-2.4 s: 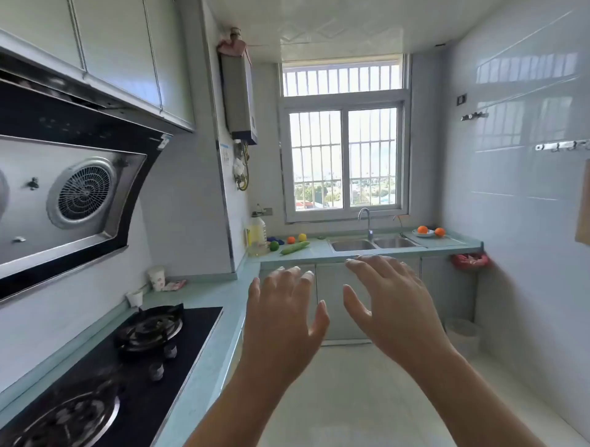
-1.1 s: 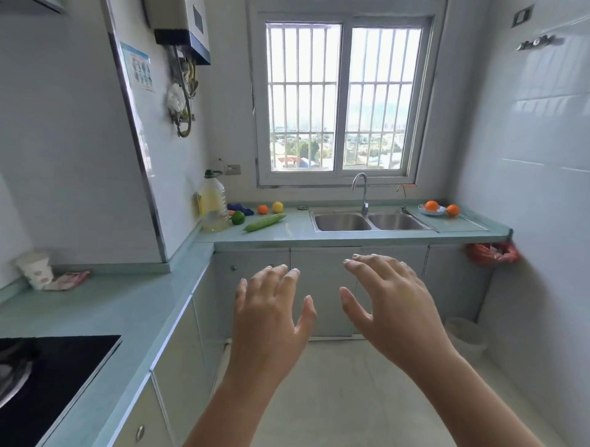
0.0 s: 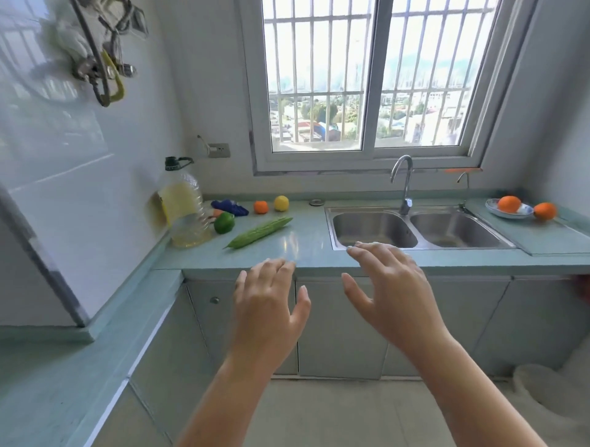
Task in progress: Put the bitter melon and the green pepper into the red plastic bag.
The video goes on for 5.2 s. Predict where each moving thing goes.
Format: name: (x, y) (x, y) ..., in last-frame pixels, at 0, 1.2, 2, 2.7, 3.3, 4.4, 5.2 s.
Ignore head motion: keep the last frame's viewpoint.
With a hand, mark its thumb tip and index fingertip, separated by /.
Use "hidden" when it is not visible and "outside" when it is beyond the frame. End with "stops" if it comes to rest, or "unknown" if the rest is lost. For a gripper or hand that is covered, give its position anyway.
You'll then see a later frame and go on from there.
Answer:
green bitter melon: (259, 233) (259, 233) (260, 228) (268, 225) (272, 219) (265, 218) (209, 245)
green bell pepper: (224, 222) (224, 222) (224, 222) (224, 222) (228, 216) (233, 210) (183, 267)
left hand: (301, 287)/(292, 267) (225, 216)/(223, 216) (233, 219)/(231, 219) (231, 213)/(228, 213) (233, 219)/(226, 211) (241, 209)/(226, 201) (194, 256)/(163, 258)
right hand: (348, 273)/(352, 253) (244, 210)/(247, 204) (259, 240)/(254, 230) (259, 229)/(258, 223) (263, 219)/(268, 214) (260, 222)/(261, 213) (208, 255)/(195, 240)

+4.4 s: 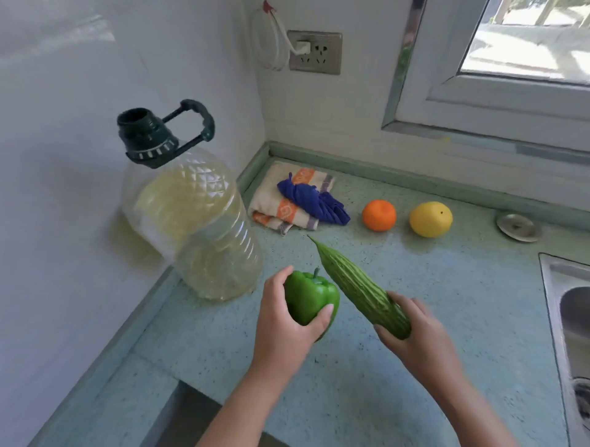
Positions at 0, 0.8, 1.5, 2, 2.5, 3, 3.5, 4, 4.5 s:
green bitter melon: (392, 315) outside hidden hidden hidden hidden hidden hidden hidden
green bell pepper: (311, 300) outside hidden hidden hidden hidden hidden hidden hidden
right hand: (376, 327)/(385, 292) outside unknown

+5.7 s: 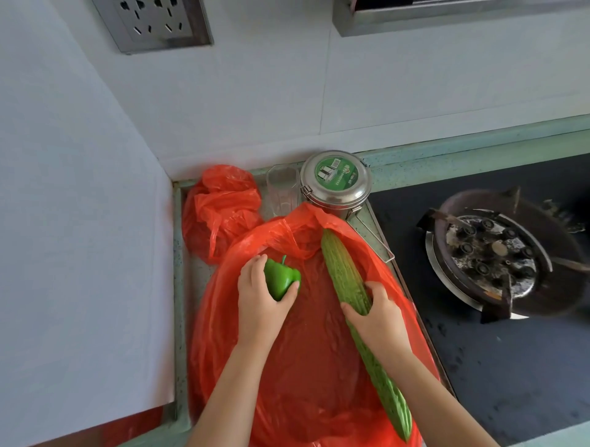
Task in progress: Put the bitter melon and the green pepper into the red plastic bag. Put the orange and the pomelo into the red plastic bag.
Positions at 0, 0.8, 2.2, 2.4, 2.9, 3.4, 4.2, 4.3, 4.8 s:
green bell pepper: (280, 278) (292, 293) hidden hidden hidden hidden hidden hidden hidden
left hand: (296, 285)/(265, 255) (308, 311)/(280, 275) outside unknown
right hand: (343, 300)/(365, 279) (354, 321)/(368, 292) outside unknown

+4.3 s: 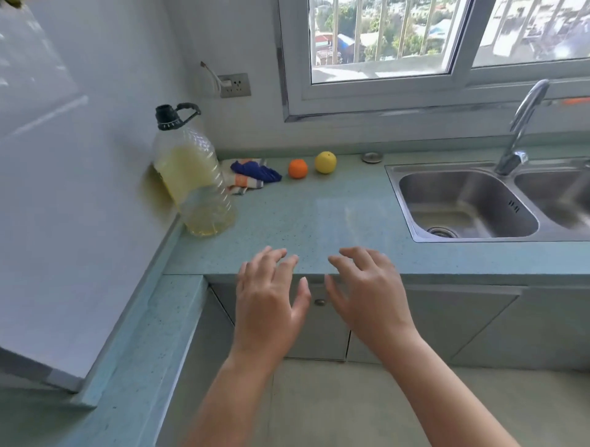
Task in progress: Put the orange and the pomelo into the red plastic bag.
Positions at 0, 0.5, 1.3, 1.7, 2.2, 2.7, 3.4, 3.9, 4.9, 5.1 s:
orange: (298, 169) (298, 169) (298, 169) (298, 169) (299, 169) (298, 167) (297, 161) (299, 180) outside hidden
yellow pomelo: (325, 162) (325, 162) (325, 162) (325, 162) (323, 162) (321, 165) (324, 149) (328, 161) outside outside
left hand: (301, 277)/(292, 259) (315, 222)/(309, 215) (293, 159)/(291, 160) (295, 160)/(292, 163) (303, 174)/(297, 165) (305, 173)/(295, 161) (307, 165)/(292, 150) (314, 181)/(289, 166) outside unknown
right hand: (334, 270)/(337, 263) (338, 214)/(343, 209) (318, 163)/(321, 153) (319, 164)/(322, 152) (318, 167)/(322, 154) (314, 172)/(317, 158) (315, 160)/(320, 136) (320, 174)/(322, 147) outside outside

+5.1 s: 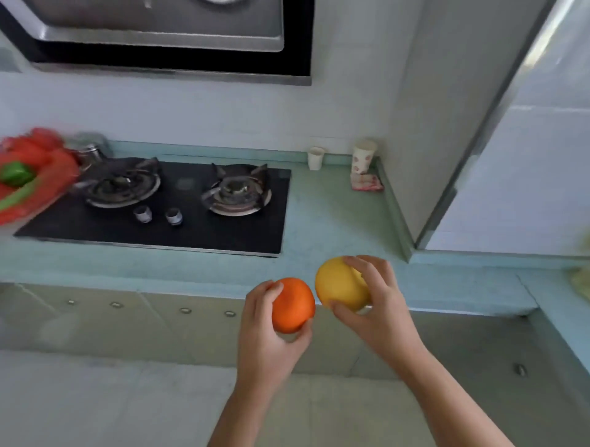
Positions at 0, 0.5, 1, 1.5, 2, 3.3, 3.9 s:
orange: (290, 305) outside outside outside outside outside outside
yellow pomelo: (343, 284) (2, 359) outside outside outside outside (19, 168)
left hand: (312, 321)/(284, 280) (8, 420)/outside outside outside outside outside (1, 176)/outside
right hand: (326, 304)/(337, 261) outside outside outside outside outside (5, 170)/(20, 156)

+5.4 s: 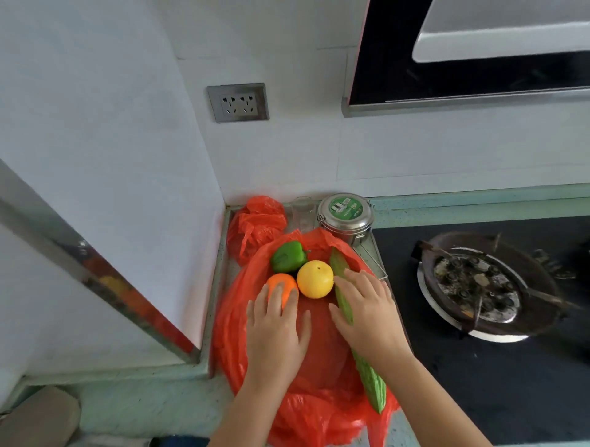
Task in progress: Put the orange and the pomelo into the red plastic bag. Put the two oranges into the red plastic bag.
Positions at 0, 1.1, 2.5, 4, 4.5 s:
left hand: (305, 313)/(293, 298) outside unknown
right hand: (332, 303)/(335, 283) outside unknown

